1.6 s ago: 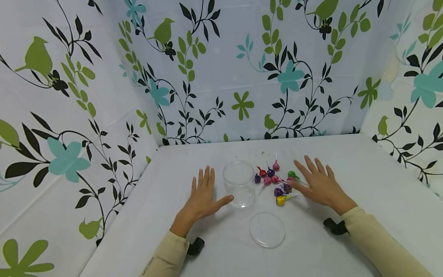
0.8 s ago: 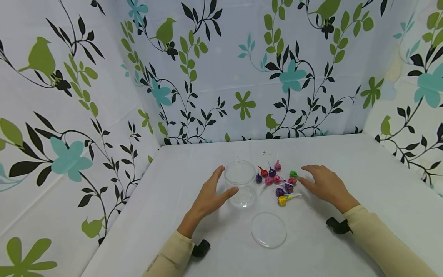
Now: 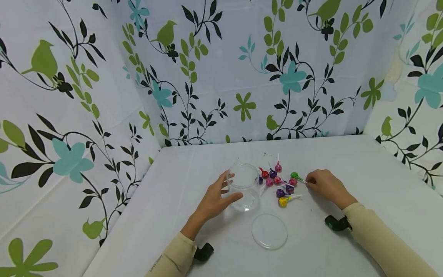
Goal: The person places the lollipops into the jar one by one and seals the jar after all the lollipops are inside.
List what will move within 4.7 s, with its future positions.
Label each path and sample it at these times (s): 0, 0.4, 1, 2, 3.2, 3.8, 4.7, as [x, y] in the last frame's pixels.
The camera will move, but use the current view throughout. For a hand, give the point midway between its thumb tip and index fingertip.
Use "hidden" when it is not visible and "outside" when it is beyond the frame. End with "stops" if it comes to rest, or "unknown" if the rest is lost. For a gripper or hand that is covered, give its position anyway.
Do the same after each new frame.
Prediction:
green lollipop: [295, 176] [292, 174] [281, 166] [259, 163] [244, 168] [239, 172] [247, 198]
right hand: [303, 184] [301, 181] [290, 174] [269, 170] [255, 173] [249, 175] [260, 171]

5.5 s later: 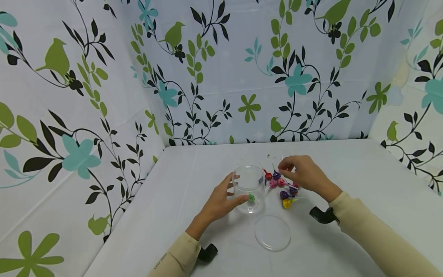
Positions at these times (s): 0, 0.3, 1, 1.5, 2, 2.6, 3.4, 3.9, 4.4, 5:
pink lollipop: [281, 182] [281, 182] [281, 182] [281, 182] [281, 183] [282, 182] [281, 174] [277, 170] [273, 166] [263, 165]
right hand: [275, 172] [278, 173] [282, 179] [282, 185] [281, 185] [285, 181] [285, 175] [281, 170] [278, 167] [268, 166]

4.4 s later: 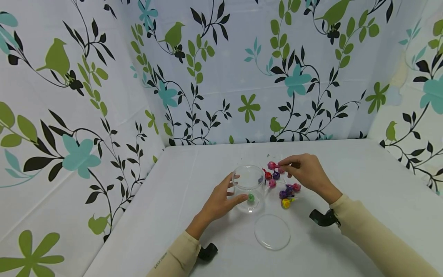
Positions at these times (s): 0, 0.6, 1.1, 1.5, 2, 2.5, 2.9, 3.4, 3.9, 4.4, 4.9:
pink lollipop: [272, 165] [262, 165] [253, 168] [248, 171] [246, 177] [241, 204] stops
right hand: [277, 167] [268, 166] [258, 168] [253, 171] [249, 175] [249, 175] [260, 170] [276, 170] [286, 173] [290, 179] [290, 183]

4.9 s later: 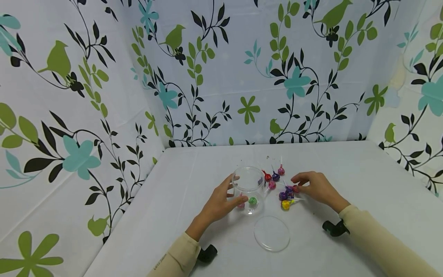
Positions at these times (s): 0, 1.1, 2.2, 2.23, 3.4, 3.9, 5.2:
pink lollipop: [296, 189] [295, 188] [294, 178] [294, 177] [283, 167] [274, 167] [258, 172]
right hand: [290, 184] [289, 188] [289, 178] [288, 178] [278, 168] [269, 167] [254, 172]

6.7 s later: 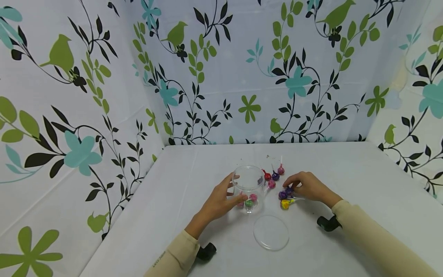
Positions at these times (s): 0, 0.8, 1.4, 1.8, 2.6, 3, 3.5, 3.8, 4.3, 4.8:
purple lollipop: [288, 192] [288, 191] [288, 191] [288, 188] [285, 180] [282, 177] [277, 173] [273, 171] [265, 169] [256, 169]
right hand: [284, 188] [285, 190] [287, 190] [287, 188] [284, 181] [282, 178] [277, 175] [274, 173] [266, 170] [257, 170]

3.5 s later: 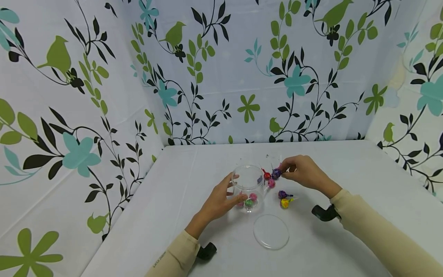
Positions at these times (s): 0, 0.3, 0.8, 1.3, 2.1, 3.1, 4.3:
purple lollipop: [277, 172] [273, 171] [264, 168] [256, 169] [244, 173] [248, 195] [248, 195]
purple lollipop: [282, 195] [282, 195] [282, 195] [282, 195] [282, 195] [282, 193] [280, 177]
right hand: [276, 174] [273, 172] [265, 170] [256, 170] [245, 173] [284, 195] [283, 179]

